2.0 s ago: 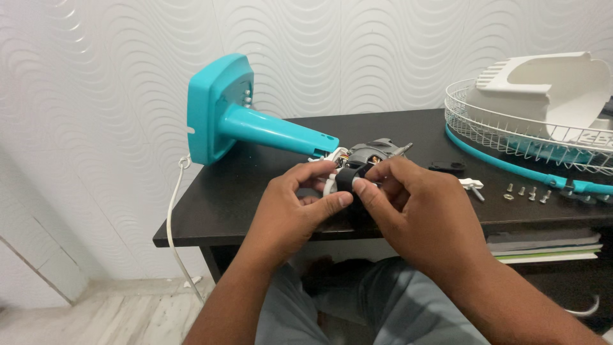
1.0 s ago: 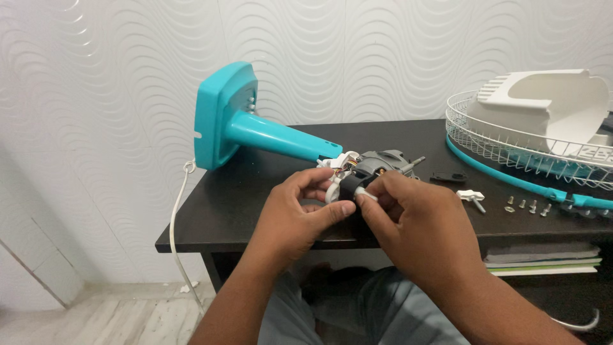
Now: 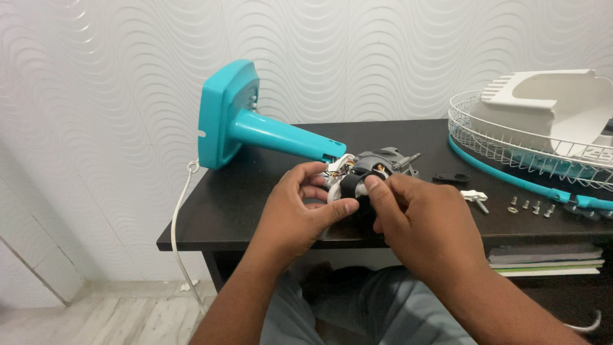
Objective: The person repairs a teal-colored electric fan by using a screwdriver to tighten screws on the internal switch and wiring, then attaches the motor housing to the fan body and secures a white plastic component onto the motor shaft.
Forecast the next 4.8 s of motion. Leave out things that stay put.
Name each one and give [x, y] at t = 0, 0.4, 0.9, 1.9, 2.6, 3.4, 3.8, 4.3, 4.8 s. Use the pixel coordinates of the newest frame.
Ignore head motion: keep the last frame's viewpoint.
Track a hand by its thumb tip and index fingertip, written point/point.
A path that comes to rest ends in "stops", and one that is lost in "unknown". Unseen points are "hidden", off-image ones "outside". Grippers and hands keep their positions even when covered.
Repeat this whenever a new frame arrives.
left hand: [357, 203]/[325, 168] [356, 204]/[333, 175] stops
right hand: [367, 183]/[382, 213] [369, 189]/[376, 203] [372, 200]/[376, 192] [361, 191]/[377, 190] [369, 195]/[379, 198] [368, 186]/[378, 207] [367, 190]/[377, 210] [368, 188]/[380, 200] [380, 187]/[386, 207]

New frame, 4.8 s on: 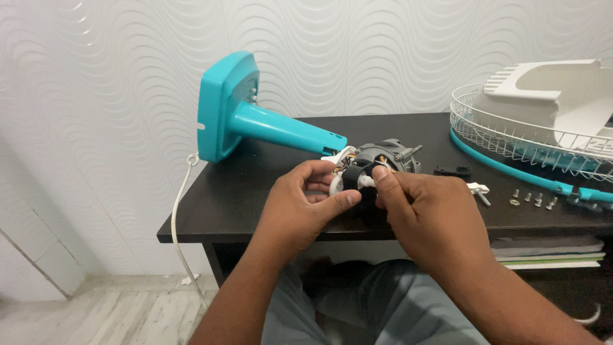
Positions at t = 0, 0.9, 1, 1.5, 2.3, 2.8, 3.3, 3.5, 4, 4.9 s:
right hand: [381, 181]/[387, 202] [373, 194]/[380, 184] [373, 194]/[380, 181] [370, 184]/[378, 181] [371, 186]/[380, 187] [373, 184]/[377, 181] [376, 185]/[381, 183] [370, 187]/[375, 183] [383, 193]/[391, 186] [399, 211]/[404, 209]

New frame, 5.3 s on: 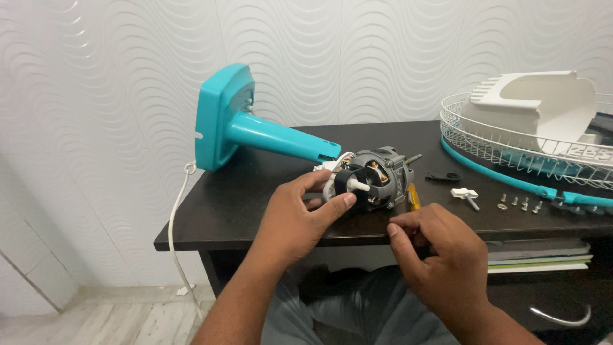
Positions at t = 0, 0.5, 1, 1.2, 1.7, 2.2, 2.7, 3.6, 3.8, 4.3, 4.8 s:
black plastic gearbox cover: [443, 177] [443, 177] [443, 177] [443, 177] [443, 177] [443, 177] [438, 178] [365, 191] [362, 188] [352, 197] [361, 191]
right hand: [394, 228]/[397, 226] [443, 236]/[441, 228] [396, 258]/[394, 202] [363, 252]/[367, 188] [465, 237]/[477, 221] [488, 182]/[491, 171] [451, 185]/[443, 175] [379, 197]/[373, 189] [375, 198]/[372, 185] [363, 211]/[366, 210] [378, 191]/[371, 176]

